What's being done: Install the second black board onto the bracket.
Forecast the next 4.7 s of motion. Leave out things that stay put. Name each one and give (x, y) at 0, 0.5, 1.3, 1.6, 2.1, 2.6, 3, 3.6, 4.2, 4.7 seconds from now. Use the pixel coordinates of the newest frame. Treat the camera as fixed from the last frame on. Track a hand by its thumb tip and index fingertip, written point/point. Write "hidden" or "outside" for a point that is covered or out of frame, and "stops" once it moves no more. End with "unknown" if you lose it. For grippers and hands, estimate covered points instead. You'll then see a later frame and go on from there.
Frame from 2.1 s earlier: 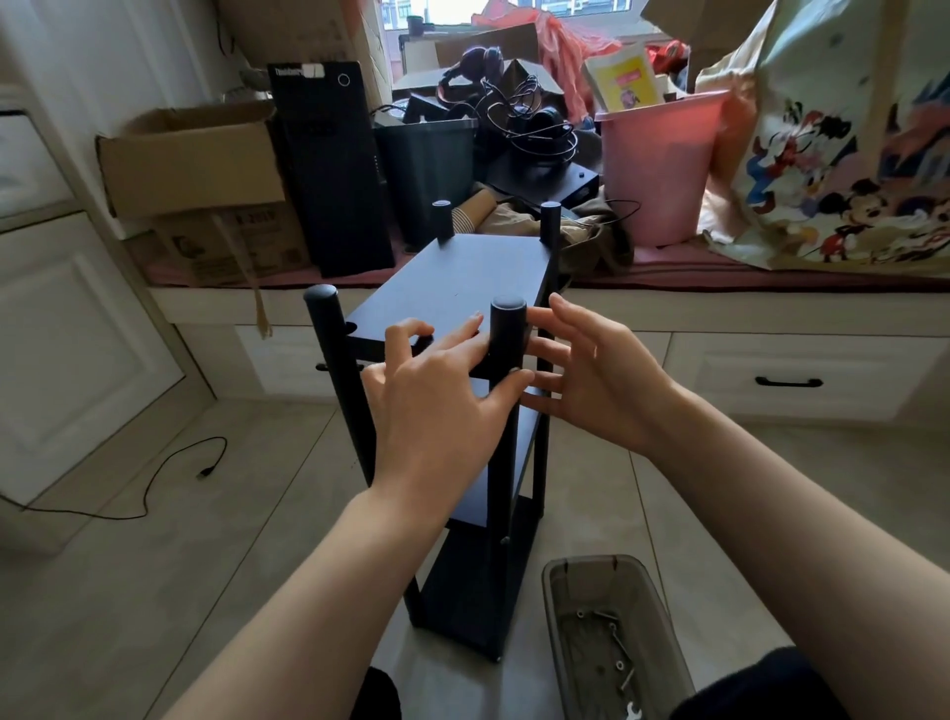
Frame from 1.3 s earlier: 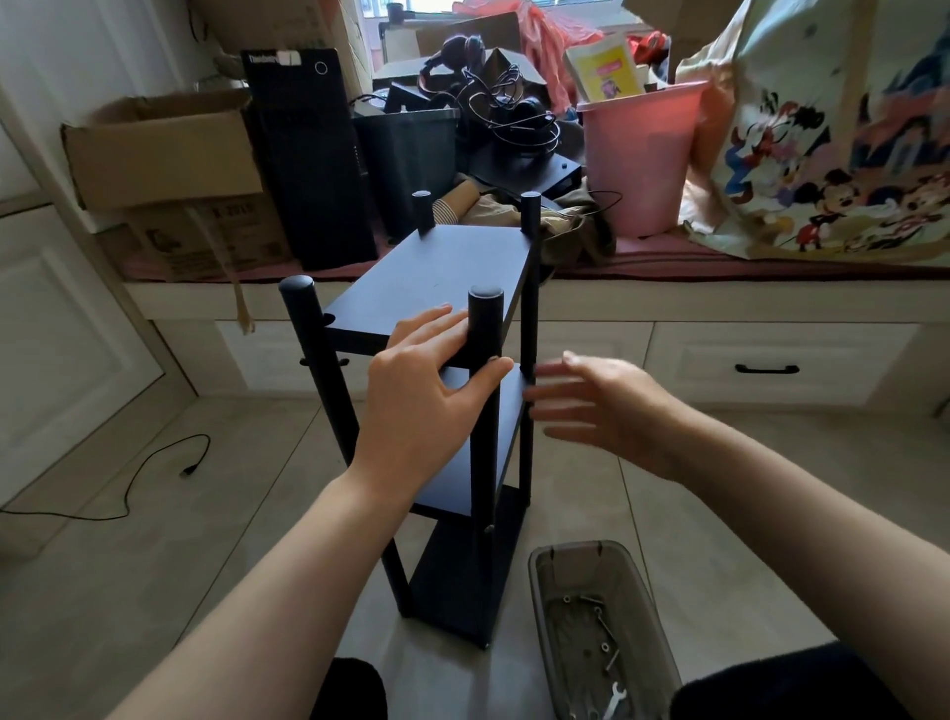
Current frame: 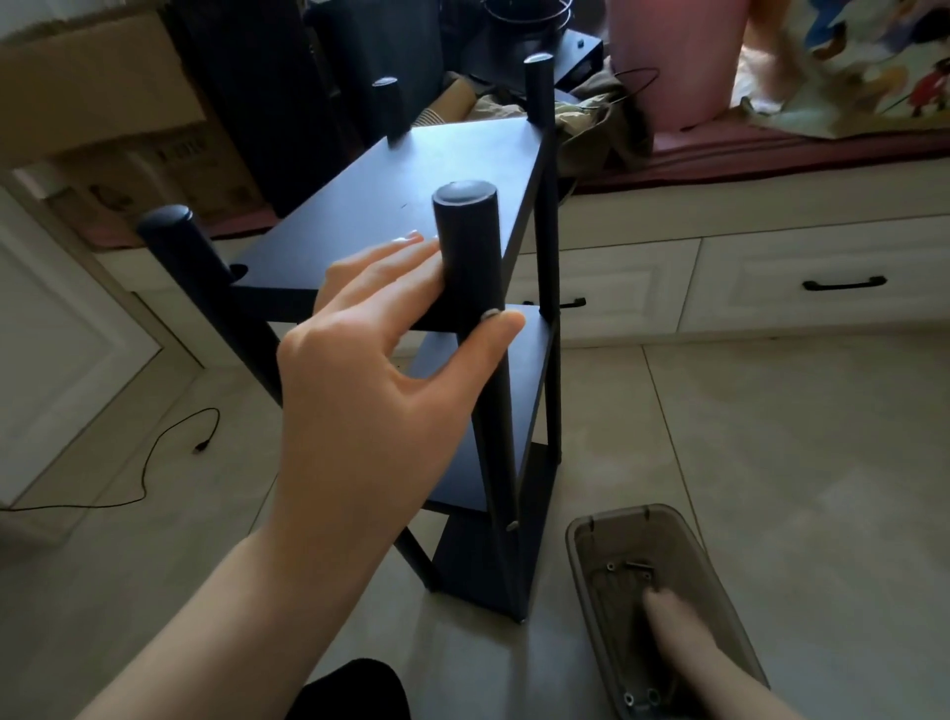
black three-tier shelf rack: (460, 393) (460, 403) (442, 452) (444, 460) (391, 457) (229, 492) (247, 518) (308, 536) (335, 545) (323, 547)
left hand: (504, 313)/(469, 251) (523, 313)/(481, 228) (522, 320)/(479, 236) (509, 314)/(467, 238) (410, 274)/(372, 222) (77, 352)/(55, 363) (39, 581)/(72, 565) (180, 679)/(190, 663) outside/(240, 703) outside/(212, 666)
right hand: (646, 592)/(643, 593) (624, 573)/(624, 549) (570, 350)/(563, 372) (507, 314)/(486, 354) (450, 280)/(440, 306) (196, 349)/(198, 372) (137, 509)/(145, 525) (228, 600)/(235, 608) (262, 645)/(267, 647) (277, 573)/(267, 589)

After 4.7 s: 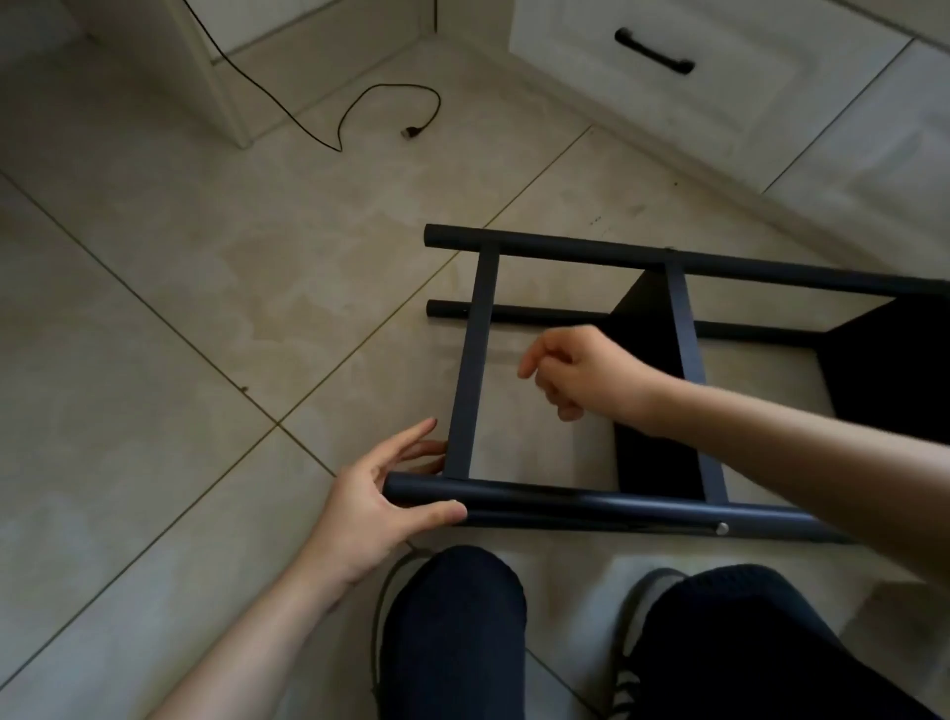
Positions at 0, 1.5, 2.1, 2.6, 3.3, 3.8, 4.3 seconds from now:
left hand: (464, 518)/(439, 417) (469, 528)/(487, 367) (469, 530)/(489, 370) stops
right hand: (537, 361)/(521, 371) (482, 260)/(539, 246) (481, 260)/(513, 229) (498, 325)/(506, 300) (486, 310)/(486, 296) (488, 306)/(485, 294) (494, 314)/(500, 296)

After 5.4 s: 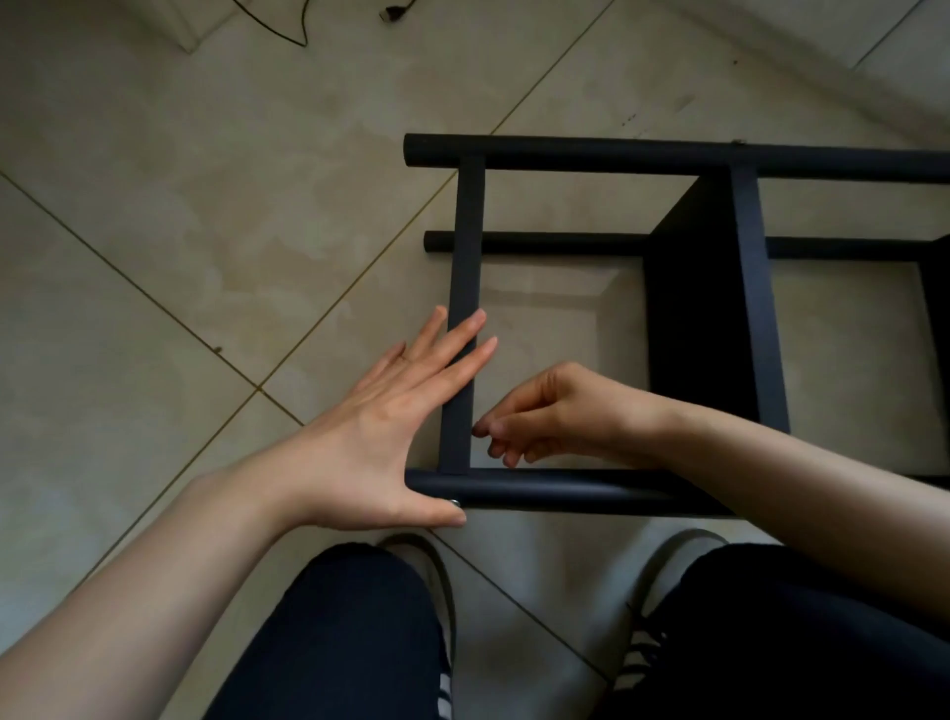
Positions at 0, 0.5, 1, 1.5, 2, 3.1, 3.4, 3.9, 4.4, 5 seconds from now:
right hand: (489, 428)/(477, 432) (466, 452)/(460, 466) (471, 450)/(466, 466) (463, 454)/(458, 470) (463, 454)/(465, 469) (468, 454)/(476, 467) (461, 457)/(466, 468) (469, 455)/(467, 467) (470, 453)/(474, 466) (459, 453)/(454, 465)

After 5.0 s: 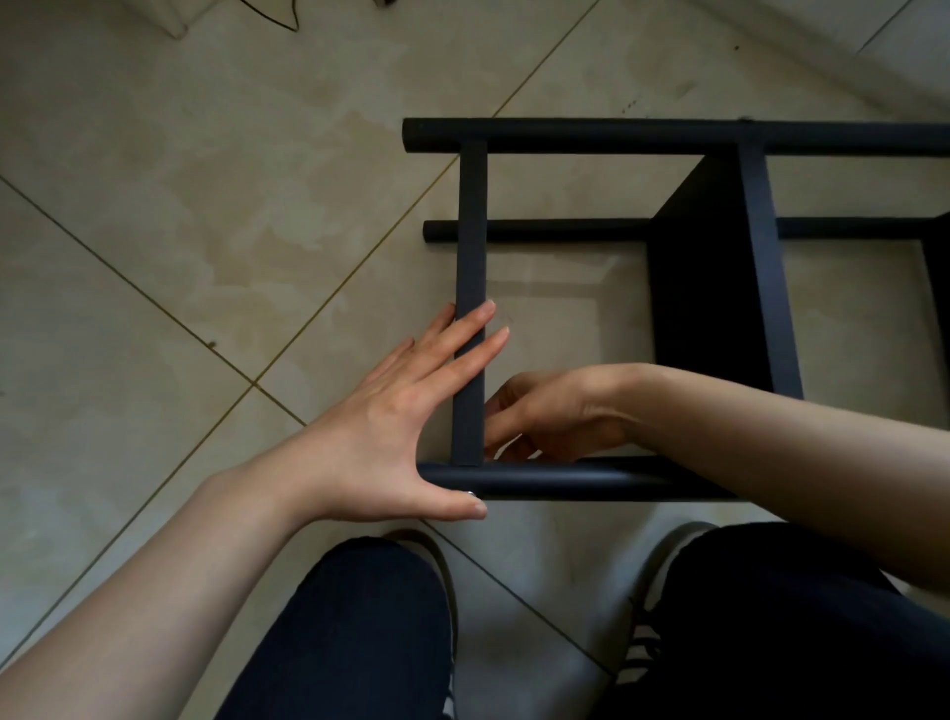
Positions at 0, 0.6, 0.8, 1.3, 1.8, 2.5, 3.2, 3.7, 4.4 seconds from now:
black three-tier shelf rack: (717, 307) (717, 306) (717, 306) (718, 307) (719, 307) (721, 310) (751, 344) (784, 327) hidden
left hand: (488, 508)/(508, 324) (494, 510)/(510, 323) (496, 508)/(510, 323) (494, 511)/(510, 324) (490, 509)/(510, 326) (490, 504)/(490, 336) (494, 471)/(468, 395) (490, 429)/(460, 359) unknown
right hand: (460, 447)/(455, 459) (473, 449)/(476, 461) (463, 449)/(465, 461) (460, 450)/(460, 464) (466, 448)/(461, 464) (479, 427)/(463, 445) (549, 476)/(557, 462) (550, 469)/(549, 427) unknown

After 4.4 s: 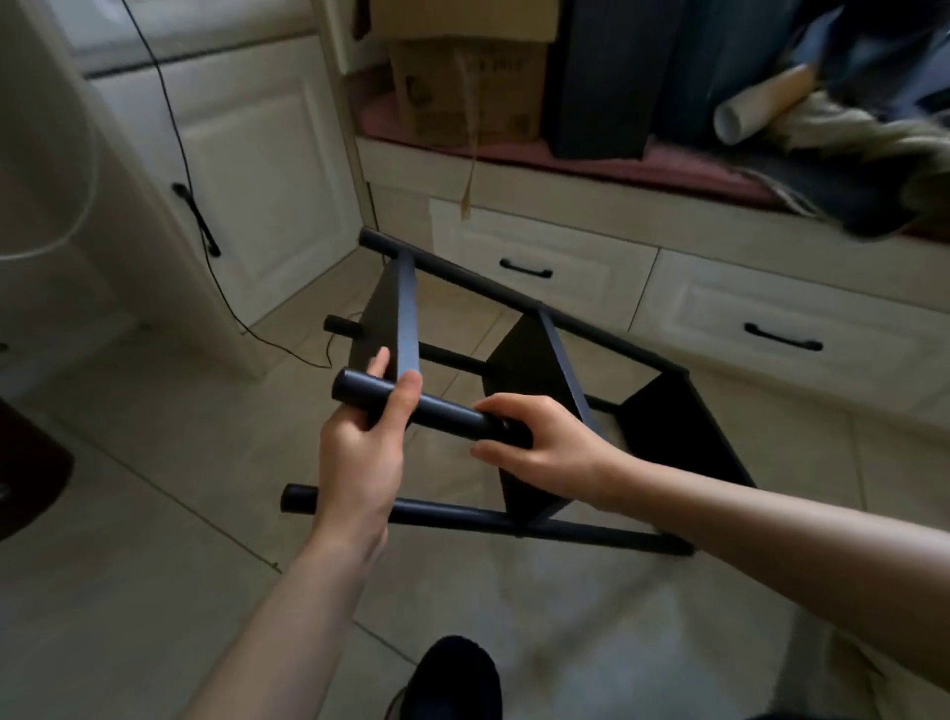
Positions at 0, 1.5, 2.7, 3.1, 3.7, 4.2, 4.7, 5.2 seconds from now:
black three-tier shelf rack: (537, 408) (633, 505) (755, 486) (807, 534) (840, 536) (820, 531) (834, 541) (864, 546)
left hand: (416, 376)/(391, 344) (651, 421)/(722, 340) (536, 232)/(489, 173) (775, 296)/(742, 222) outside outside outside outside
right hand: (469, 447)/(459, 423) (776, 362)/(772, 365) outside outside outside outside outside outside

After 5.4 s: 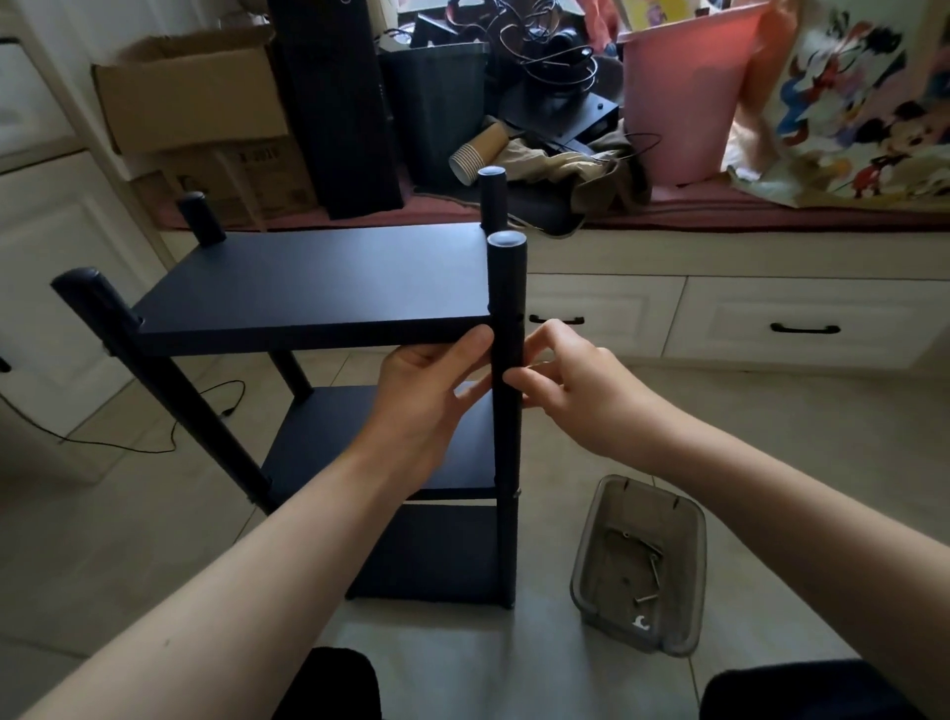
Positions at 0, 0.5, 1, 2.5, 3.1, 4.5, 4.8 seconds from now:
left hand: (485, 330)/(503, 319) (503, 343)/(495, 322) (502, 344)/(499, 327) (501, 351)/(499, 335) stops
right hand: (504, 366)/(517, 365) (509, 390)/(520, 379) (587, 530)/(608, 543) (602, 637)/(606, 622) (591, 620)/(581, 605) (562, 365)/(560, 348) (562, 353)/(555, 344)

